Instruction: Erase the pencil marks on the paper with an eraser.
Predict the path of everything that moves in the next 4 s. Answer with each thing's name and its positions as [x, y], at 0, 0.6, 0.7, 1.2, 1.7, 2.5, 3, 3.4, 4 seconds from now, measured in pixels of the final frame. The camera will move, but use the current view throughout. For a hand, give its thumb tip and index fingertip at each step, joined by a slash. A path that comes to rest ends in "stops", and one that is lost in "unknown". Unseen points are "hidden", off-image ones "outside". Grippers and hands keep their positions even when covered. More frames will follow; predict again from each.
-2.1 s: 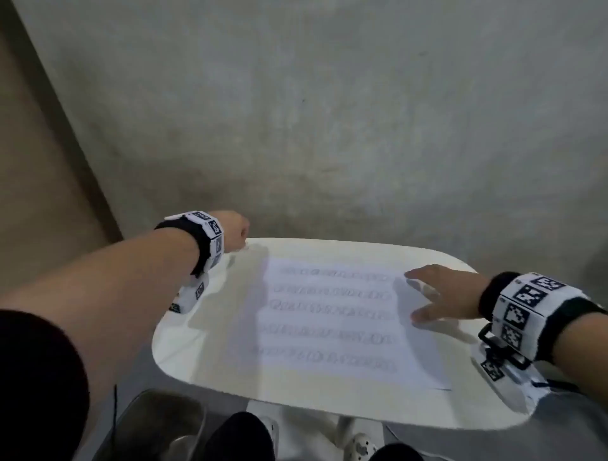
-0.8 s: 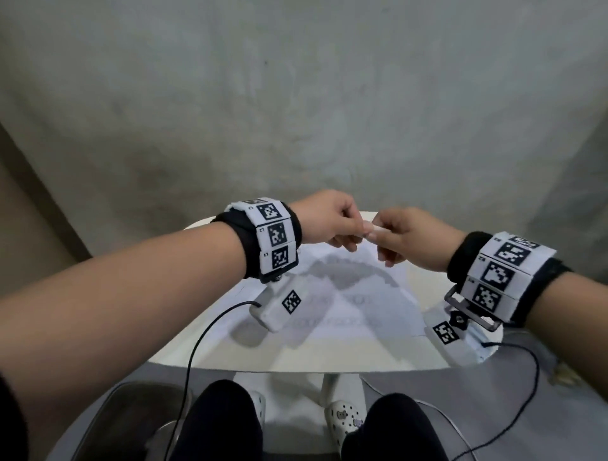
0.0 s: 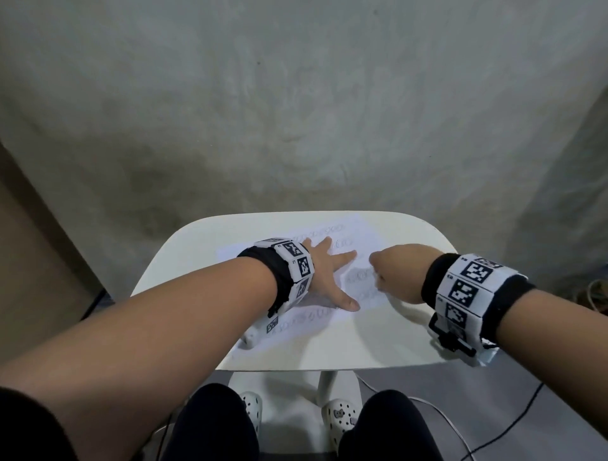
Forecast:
small white eraser: [380, 259] [390, 279] [392, 282] [390, 276] [373, 285] [369, 287] [362, 288] [357, 289] [335, 308]
left hand: [358, 309]/[354, 249] [356, 310]/[354, 248] [357, 310]/[354, 249] [351, 315]/[353, 250] [321, 316]/[346, 251] stops
right hand: [381, 279]/[384, 281] [380, 284]/[385, 283] [389, 278]/[392, 277] [386, 262]/[395, 264] [374, 276]/[375, 280] [369, 276]/[372, 281] [356, 287]/[360, 289] [355, 286]/[357, 283] [340, 292]/[336, 286]

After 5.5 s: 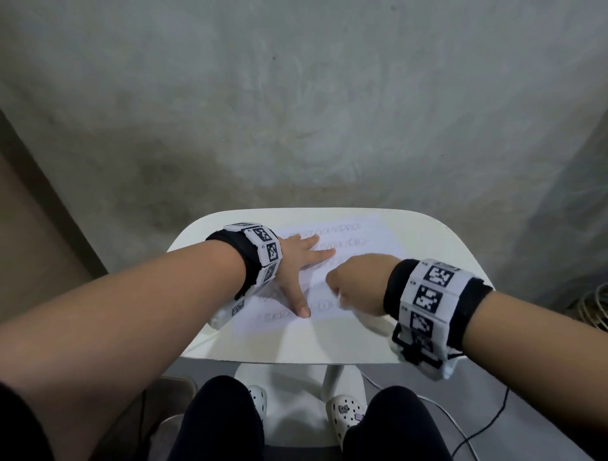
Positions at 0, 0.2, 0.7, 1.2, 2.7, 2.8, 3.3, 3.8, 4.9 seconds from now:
small white eraser: [342, 303] [334, 307] [336, 308] [333, 308] hidden hidden [327, 302] [312, 296] [300, 313]
left hand: [303, 315]/[331, 246] [303, 316]/[332, 247] [303, 315]/[331, 246] [304, 317]/[332, 246] [294, 319]/[324, 249] [284, 323]/[317, 252] stops
right hand: [346, 297]/[345, 294] [338, 295]/[335, 292] [339, 296]/[339, 295] [338, 296]/[338, 293] [330, 283]/[327, 276] [330, 292]/[328, 281] [324, 298]/[322, 299] [310, 293]/[301, 290] [296, 304]/[293, 297]

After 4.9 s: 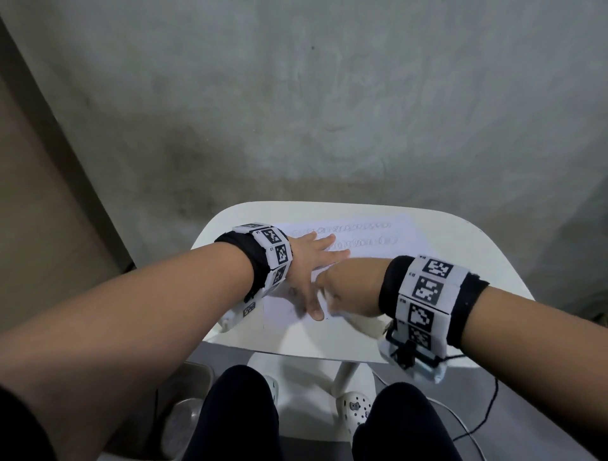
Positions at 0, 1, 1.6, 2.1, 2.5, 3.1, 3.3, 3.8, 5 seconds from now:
small white eraser: [332, 309] [324, 299] [336, 289] [343, 284] [349, 279] [330, 299] [352, 282] [369, 275] [366, 285]
left hand: [311, 319]/[346, 250] [288, 310]/[319, 241] [310, 304]/[318, 234] [308, 309]/[320, 235] [307, 308]/[319, 236] [307, 309]/[319, 236] [307, 310]/[319, 236] [308, 309]/[319, 236] [293, 313]/[318, 242]
right hand: [328, 300]/[324, 292] [323, 301]/[325, 290] [335, 286]/[340, 281] [328, 295]/[327, 284] [355, 275]/[350, 278] [334, 287]/[334, 293] [353, 271]/[354, 276] [380, 266]/[376, 275] [363, 278]/[366, 271]

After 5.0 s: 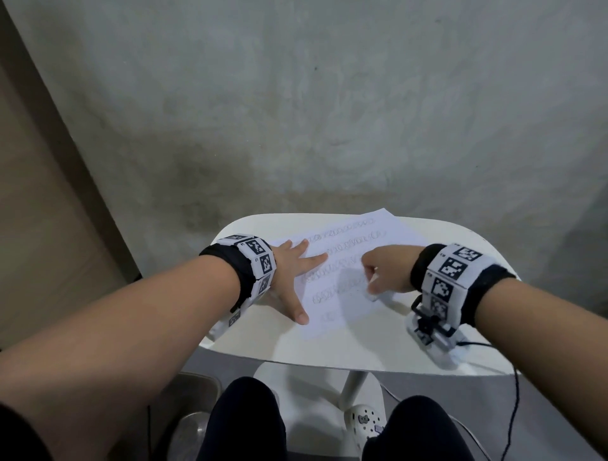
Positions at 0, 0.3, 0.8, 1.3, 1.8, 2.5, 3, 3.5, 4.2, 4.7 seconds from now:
white paper sheet with pencil scribbles: [354, 269] [356, 269] [355, 269] [355, 270] [355, 269] [355, 270] [334, 276] stops
small white eraser: [372, 294] [327, 321] [335, 313] hidden hidden [339, 311] [415, 238] [401, 260] [394, 265] [388, 269]
left hand: [301, 322]/[324, 252] [299, 324]/[324, 252] [303, 321]/[325, 250] [302, 321]/[324, 250] [303, 320]/[325, 250] [300, 322]/[324, 250] [264, 326]/[305, 254] [363, 311]/[369, 245] [356, 311]/[370, 244] [357, 312]/[369, 244]
right hand: [369, 288]/[372, 280] [324, 313]/[326, 302] [331, 301]/[330, 288] [333, 295]/[332, 280] [323, 294]/[323, 283] [335, 304]/[336, 301] [402, 244]/[414, 242] [406, 258]/[408, 260] [397, 270]/[393, 265] [392, 272]/[389, 263]

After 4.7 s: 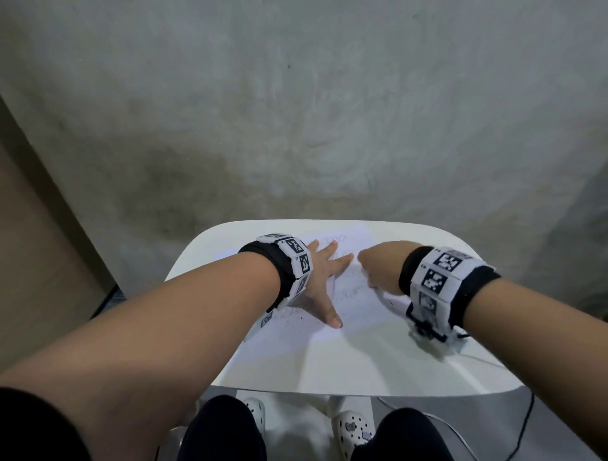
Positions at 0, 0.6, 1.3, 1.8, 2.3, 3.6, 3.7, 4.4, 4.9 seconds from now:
small white eraser: [368, 279] hidden hidden [355, 277] [363, 274] [353, 288] [353, 289] [358, 291] [362, 293]
left hand: [336, 326]/[349, 252] [335, 327]/[350, 252] [332, 329]/[348, 256] [333, 328]/[343, 254] [311, 326]/[326, 253] stops
right hand: [371, 283]/[368, 272] [354, 289]/[352, 279] [351, 284]/[345, 274] [358, 275]/[362, 272] [362, 276]/[369, 279] [358, 283]/[362, 280] [359, 282]/[365, 280] [374, 292]/[376, 293] [363, 290]/[368, 287]

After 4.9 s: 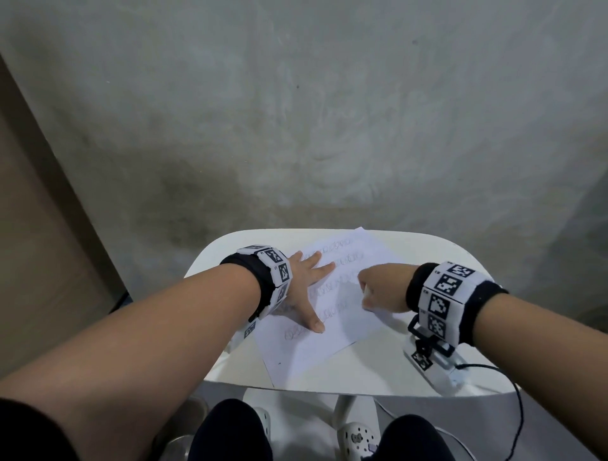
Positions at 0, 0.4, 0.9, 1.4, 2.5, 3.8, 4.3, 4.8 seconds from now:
small white eraser: [368, 298] [354, 281] [343, 293] [332, 305] [336, 295] [333, 315] [320, 323] [309, 322]
left hand: [318, 331]/[332, 260] [318, 330]/[332, 260] [320, 330]/[339, 269] [320, 331]/[336, 278] [282, 361]/[278, 284] [282, 360]/[277, 283] [282, 360]/[283, 282] [279, 364]/[303, 279]
right hand: [368, 296]/[373, 292] [351, 275]/[350, 276] [345, 298]/[340, 292] [335, 306]/[328, 304] [345, 291]/[337, 295] [344, 309]/[331, 315] [334, 322]/[319, 313] [316, 323]/[303, 310]

